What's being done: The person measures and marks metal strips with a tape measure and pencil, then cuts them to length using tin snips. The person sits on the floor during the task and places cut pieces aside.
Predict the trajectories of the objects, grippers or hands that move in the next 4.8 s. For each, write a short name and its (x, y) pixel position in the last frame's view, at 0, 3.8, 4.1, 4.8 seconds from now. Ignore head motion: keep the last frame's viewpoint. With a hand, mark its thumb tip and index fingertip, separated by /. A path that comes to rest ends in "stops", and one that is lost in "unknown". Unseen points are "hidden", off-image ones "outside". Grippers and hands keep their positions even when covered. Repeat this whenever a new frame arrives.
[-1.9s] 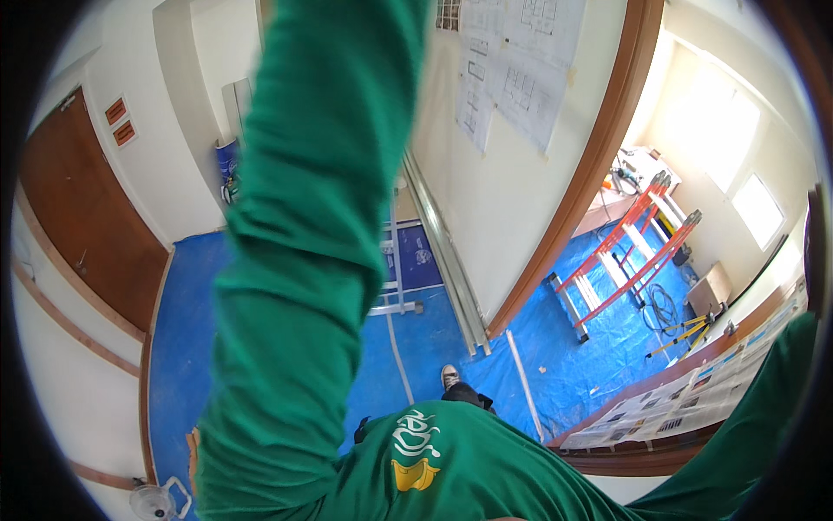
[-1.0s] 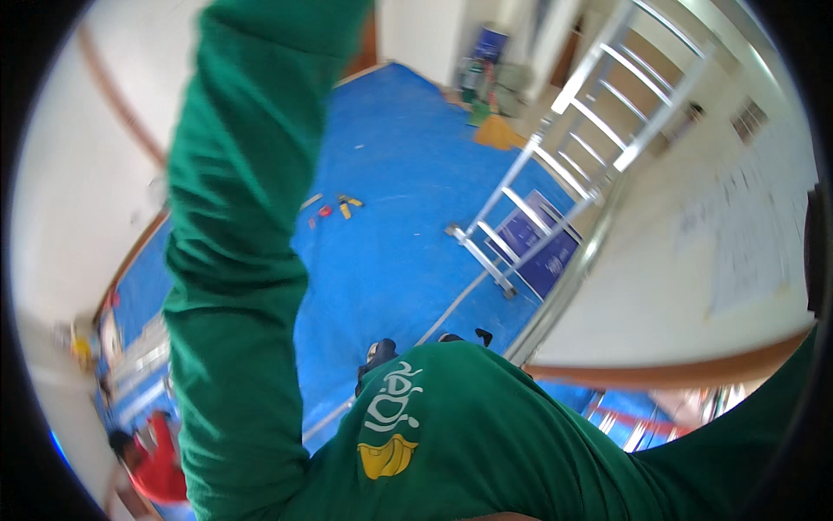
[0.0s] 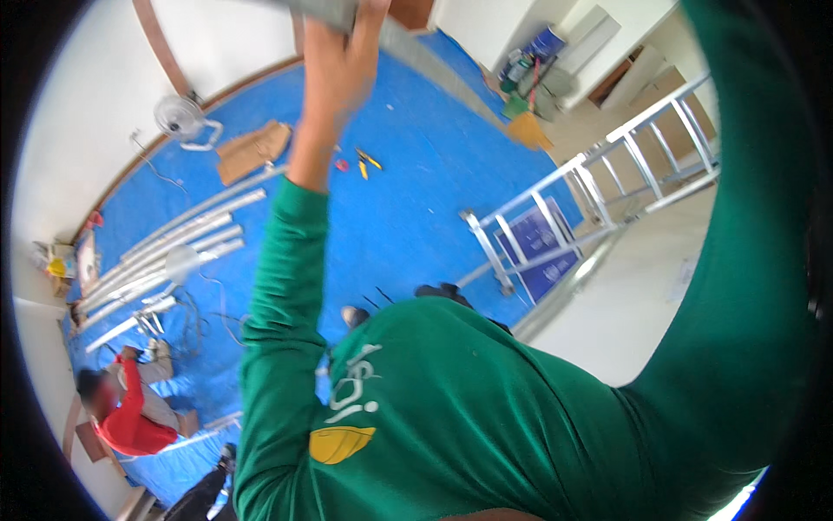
long galvanized metal strip: (397, 44) hidden (218, 50) (229, 215)
left hand: (383, 2)/(380, 17) outside/(132, 3) (175, 75)/(171, 71) (184, 209)/(187, 197)

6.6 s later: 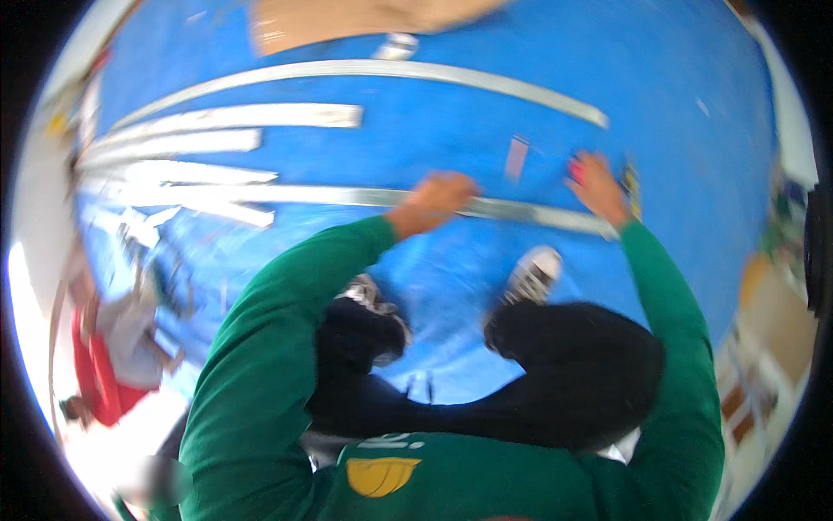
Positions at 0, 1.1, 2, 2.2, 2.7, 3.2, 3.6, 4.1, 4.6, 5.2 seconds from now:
long galvanized metal strip: (358, 197) (306, 198) stops
red tape measure with yellow blade: (575, 171) (607, 222) (553, 237) (546, 226) (517, 193) (540, 213) (538, 210) (538, 212) (549, 219) (544, 200)
left hand: (462, 208)/(477, 192) (179, 148)/(183, 137) (172, 202)/(181, 193) (205, 190)/(211, 182) (202, 180)/(207, 174) (196, 182)/(201, 175) (222, 177)/(222, 173) (219, 177)/(221, 173) (224, 177)/(226, 171) (245, 172)/(249, 180)
right hand: (569, 182)/(576, 157) (628, 205)/(630, 211) (634, 237)/(636, 241) (564, 218)/(572, 223) (524, 192)/(538, 197) (550, 212)/(559, 216) (545, 211)/(553, 214) (545, 216)/(551, 215) (555, 221)/(563, 222) (549, 199)/(556, 201)

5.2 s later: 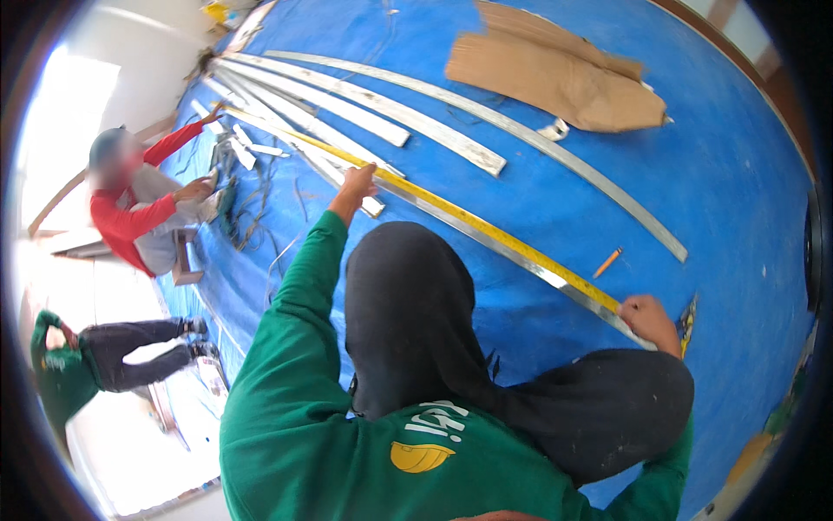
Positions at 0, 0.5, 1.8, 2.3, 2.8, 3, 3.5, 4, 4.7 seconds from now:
red tape measure with yellow blade: (617, 309) (612, 302) (622, 323) stops
yellow pencil: (608, 263) (608, 263) (625, 240) (589, 264) (551, 285) stops
left hand: (375, 161)/(371, 172) (579, 271)/(586, 264) (609, 310)/(611, 305) stops
right hand: (621, 310)/(624, 316) (612, 305)/(621, 305) (615, 255)/(616, 244) (562, 278)/(561, 272) (544, 285)/(549, 278) stops

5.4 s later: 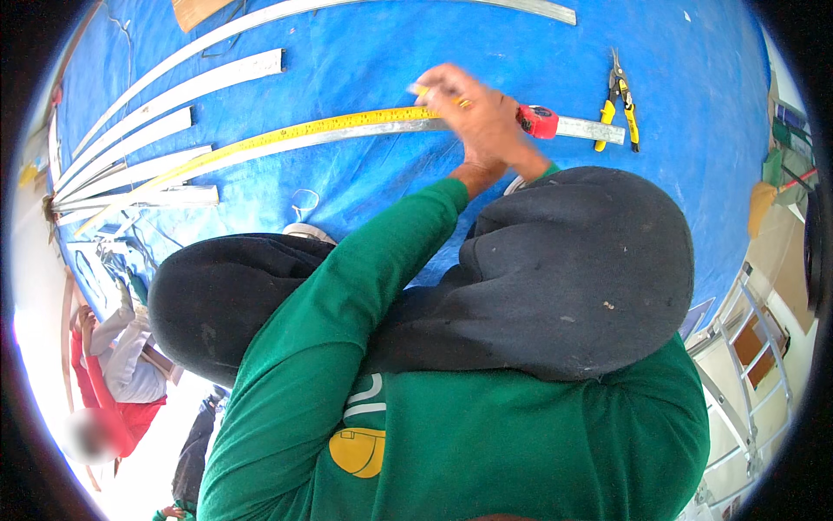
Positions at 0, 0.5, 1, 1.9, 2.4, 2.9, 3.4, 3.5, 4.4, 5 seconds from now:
long galvanized metal strip: (332, 135) (332, 135) (332, 135) (332, 135) (376, 123) (349, 78) (366, 26) (382, 21) hidden hidden
red tape measure with yellow blade: (538, 121) (522, 98) (493, 65) (461, 55) (537, 64) (558, 65) stops
yellow pencil: (442, 96) (525, 60) (505, 49) (540, 45) (556, 45) outside (511, 90) (513, 97) (465, 89) (465, 89)
yellow-handled tin snips: (618, 96) (618, 96) (618, 96) (618, 96) (618, 96) (618, 96) (618, 96) (618, 96) outside outside
left hand: (515, 113)/(513, 102) (496, 80)/(493, 75) (468, 60)/(458, 62) (280, 78)/(273, 83) (372, 140)/(368, 111) (355, 96)/(345, 64) (349, 51)/(338, 26) (352, 48)/(340, 25) unknown
right hand: (430, 96)/(426, 85) (515, 65)/(507, 52) (473, 80)/(484, 49) (443, 64)/(460, 48) (521, 69)/(540, 46) (541, 13)/outside (483, 117)/(497, 102) (510, 118)/(531, 97) outside outside

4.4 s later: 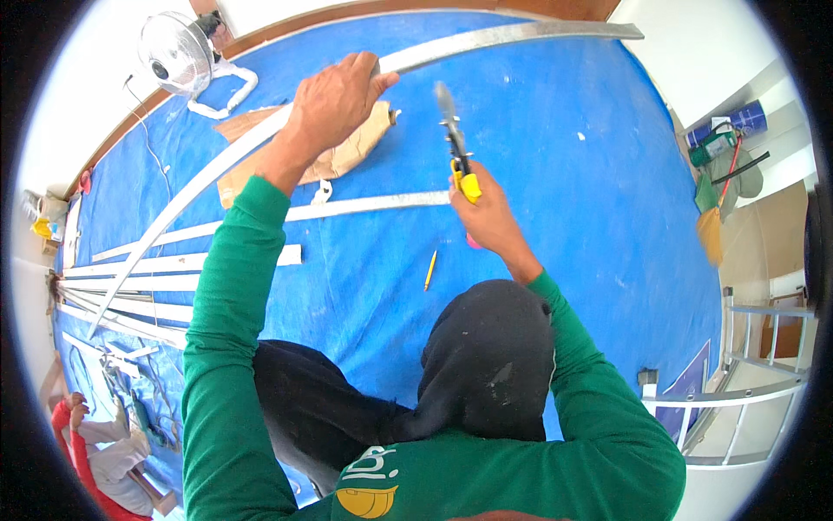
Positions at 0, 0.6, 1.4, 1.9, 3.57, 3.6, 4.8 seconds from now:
long galvanized metal strip: (393, 63) (381, 82) (387, 107) (390, 116) (410, 158) (410, 151) hidden
yellow-handled tin snips: (457, 146) (432, 156) (438, 159) (438, 167) (438, 181) (437, 175) (436, 186)
left hand: (393, 78)/(370, 66) (403, 96)/(374, 89) (410, 107)/(379, 106) (418, 127)/(382, 115) (408, 135)/(404, 121) (408, 134)/(404, 120) (406, 137)/(410, 127)
right hand: (457, 196)/(458, 169) (437, 206)/(435, 172) (436, 205)/(441, 179) (430, 205)/(435, 204) (426, 225)/(436, 213) (426, 223)/(436, 211) (430, 221)/(443, 216)

